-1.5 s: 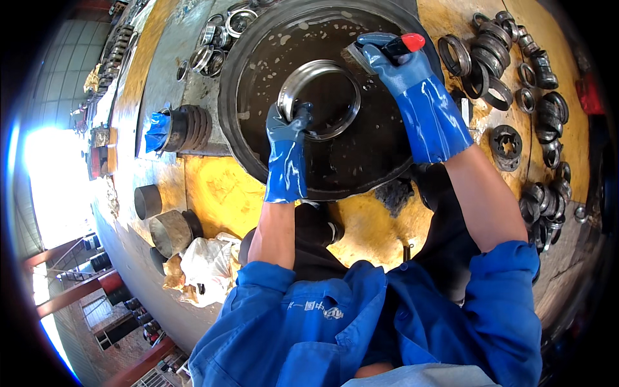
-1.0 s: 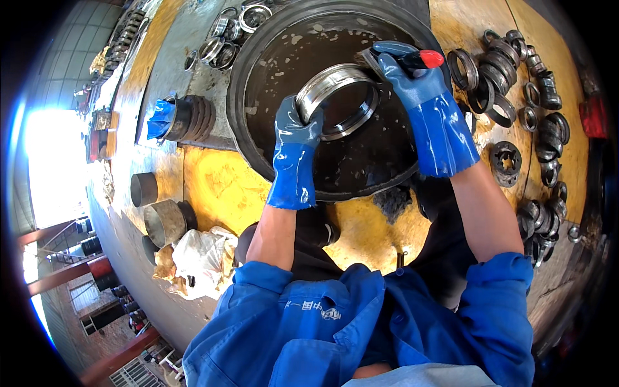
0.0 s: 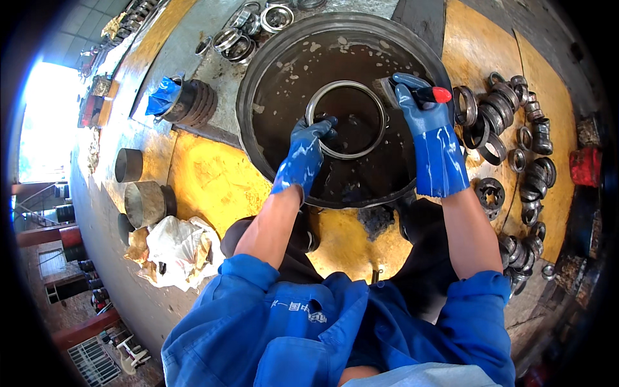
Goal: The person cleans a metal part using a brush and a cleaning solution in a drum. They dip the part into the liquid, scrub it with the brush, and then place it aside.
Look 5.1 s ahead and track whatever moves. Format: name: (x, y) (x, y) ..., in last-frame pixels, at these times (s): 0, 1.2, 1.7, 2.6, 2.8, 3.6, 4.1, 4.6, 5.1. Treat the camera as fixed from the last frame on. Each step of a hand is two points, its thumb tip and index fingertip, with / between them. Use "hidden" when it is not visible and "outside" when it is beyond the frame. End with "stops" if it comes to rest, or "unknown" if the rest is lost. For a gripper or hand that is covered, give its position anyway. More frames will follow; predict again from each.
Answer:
shiny steel bearing ring: (346, 119) (347, 101) (345, 99) (347, 98) (348, 100) (324, 94) hidden hidden hidden
brush with red-tipped black handle: (418, 94) (414, 96) (413, 97) (417, 99) (418, 98) (414, 98) (394, 95) (400, 115) (408, 119)
left hand: (328, 122)/(327, 115) (332, 113)/(322, 99) (330, 112)/(319, 96) (333, 109)/(321, 94) (333, 110)/(323, 96) (304, 92)/(304, 86) (343, 117)/(346, 98) (342, 120)/(376, 116) (352, 120)/(382, 126)
right hand: (398, 90)/(399, 79) (394, 95)/(394, 82) (395, 97)/(394, 84) (399, 102)/(397, 90) (400, 102)/(399, 90) (393, 100)/(393, 87) (379, 98)/(378, 89) (382, 112)/(372, 109) (387, 114)/(374, 121)

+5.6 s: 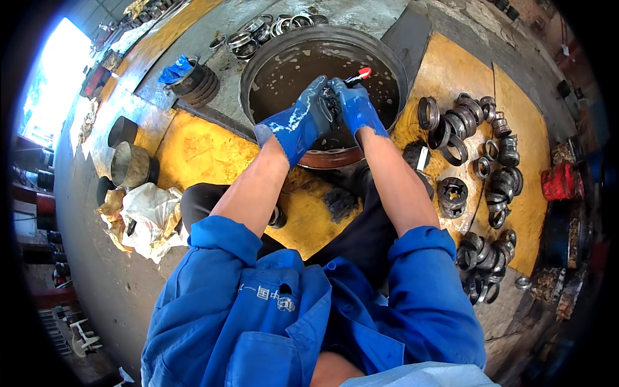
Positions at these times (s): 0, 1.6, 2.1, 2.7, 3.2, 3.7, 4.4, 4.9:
brush with red-tipped black handle: (351, 79) (400, 75) (392, 75) (395, 86) (397, 81) (397, 81) (396, 82) (389, 79)
left hand: (323, 78)/(342, 83) (113, 265)/(51, 227) (117, 209)/(76, 166) (156, 168)/(129, 124) (146, 159)/(119, 110) (98, 159)/(53, 103) (274, 120)/(277, 108) (286, 123)/(293, 109)
right hand: (336, 81)/(334, 87) (385, 71)/(376, 77) (376, 72)/(374, 76) (379, 82)/(383, 80) (376, 78)/(376, 79) (379, 77)/(375, 80) (376, 74)/(375, 77) (371, 71)/(371, 74)

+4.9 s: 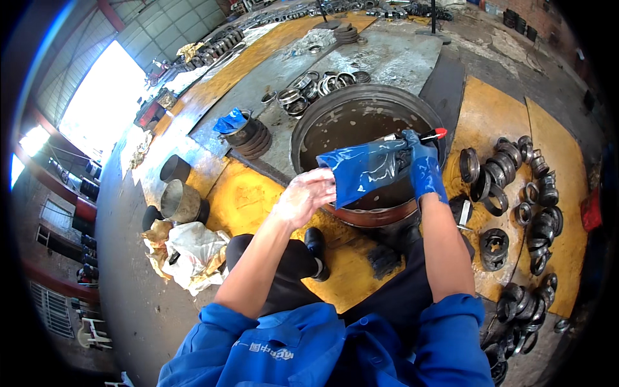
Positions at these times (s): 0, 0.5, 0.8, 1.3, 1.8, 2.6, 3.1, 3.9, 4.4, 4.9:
brush with red-tipped black handle: (424, 137) (425, 133) (424, 131) (407, 138) (410, 139) (407, 147) (398, 155) (392, 150) (388, 166) (382, 167)
left hand: (328, 186)/(335, 173) (386, 147)/(402, 141) (405, 135)/(416, 137) (399, 141)/(414, 142) (379, 158)/(395, 155) (387, 168)/(387, 147) (382, 175)/(378, 156) (363, 168)/(362, 151) (367, 139)/(365, 138) (365, 148)/(360, 148)
right hand: (406, 131)/(407, 134) (409, 128)/(408, 128) (409, 129)/(407, 127) (395, 136)/(395, 137) (402, 132)/(399, 136) (394, 142)/(391, 144) (385, 153)/(384, 157) (384, 152)/(390, 151) (394, 170)/(392, 170) (389, 175)/(388, 172)

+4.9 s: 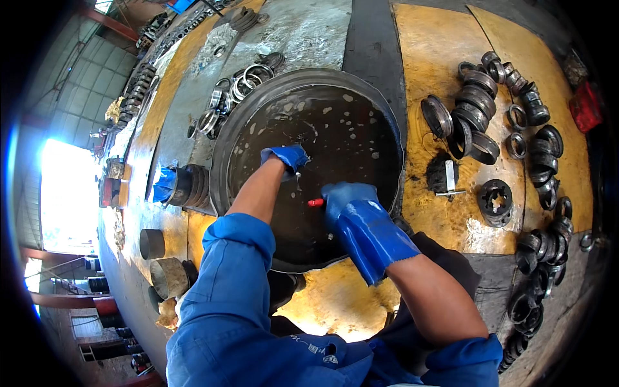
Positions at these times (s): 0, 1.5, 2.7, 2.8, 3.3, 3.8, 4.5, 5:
brush with red-tipped black handle: (321, 202) (316, 199) (333, 189) (316, 195) (340, 175) (339, 167) (328, 184) (324, 188)
steel bearing ring: hidden hidden hidden hidden (306, 169) (302, 205) (301, 216) (300, 205)
left hand: (299, 162)/(295, 160) (317, 148)/(315, 136) (313, 158)/(313, 157) (306, 164)/(306, 162) (311, 165)/(310, 159) (289, 185)/(302, 188) (280, 206)/(290, 202) (313, 225)/(288, 202)
right hand: (333, 211)/(331, 203) (332, 207)/(329, 200) (337, 206)/(333, 195) (333, 205)/(329, 197) (351, 190)/(351, 182) (327, 178)/(340, 171) (316, 183)/(320, 198) (310, 202)/(320, 201)

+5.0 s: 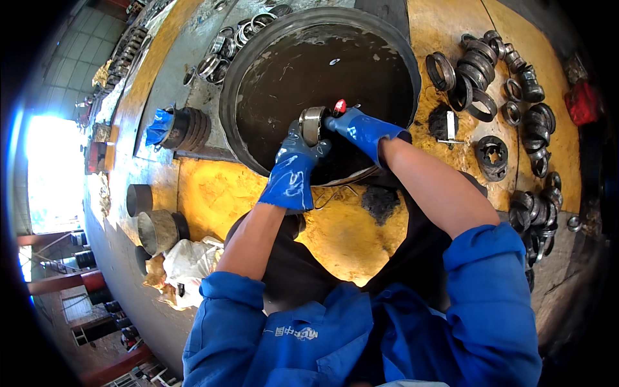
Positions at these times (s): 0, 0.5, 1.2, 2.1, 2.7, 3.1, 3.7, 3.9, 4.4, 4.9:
brush with red-tipped black handle: (338, 112) (332, 127) (341, 111) (335, 122) (333, 116) (326, 116) (319, 119) (319, 125) (337, 117) (306, 103)
steel bearing ring: (313, 127) (313, 126) (318, 123) (314, 121) (305, 128) (300, 136) (306, 135) (310, 134) (316, 135) (308, 140)
left hand: (327, 146)/(300, 125) (323, 144)/(310, 121) (323, 146)/(310, 124) (309, 138)/(301, 118) (300, 138)/(291, 124) (276, 128)/(280, 134) (293, 134)/(290, 128) (297, 133)/(290, 125) (309, 133)/(299, 121) (257, 135)/(269, 125)
right hand: (324, 124)/(331, 126) (327, 126)/(327, 122) (330, 117)/(337, 120) (325, 133)/(330, 124) (327, 119)/(334, 121) (326, 106)/(323, 110) (307, 127)/(312, 132) (313, 138)/(318, 134) (330, 126)/(335, 123) (300, 104)/(301, 100)

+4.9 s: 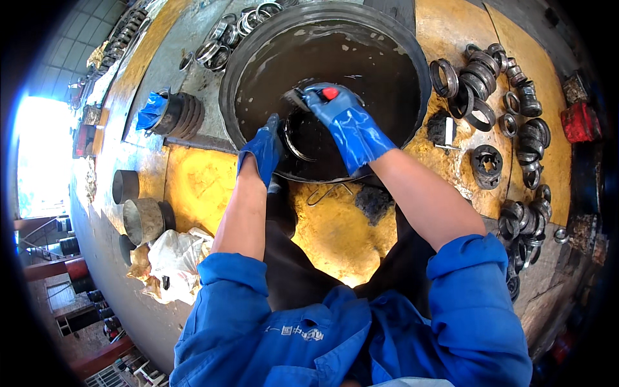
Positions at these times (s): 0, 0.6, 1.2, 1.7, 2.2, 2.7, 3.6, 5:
brush with red-tipped black handle: (311, 96) (300, 127) (310, 135) (313, 126) (315, 105) (312, 106) (308, 114) (326, 127)
left hand: (255, 125)/(268, 116) (273, 126)/(274, 131) (264, 126)/(272, 117) (267, 127)/(275, 117) (271, 127)/(278, 121) (280, 132)/(285, 134) (279, 128)/(286, 135) (270, 116)/(290, 113)
right hand: (305, 96)/(306, 92) (292, 135)/(287, 128) (320, 139)/(305, 131) (319, 130)/(308, 120) (308, 111)/(306, 104) (308, 102)/(309, 107) (306, 105)/(306, 111) (332, 130)/(324, 124)

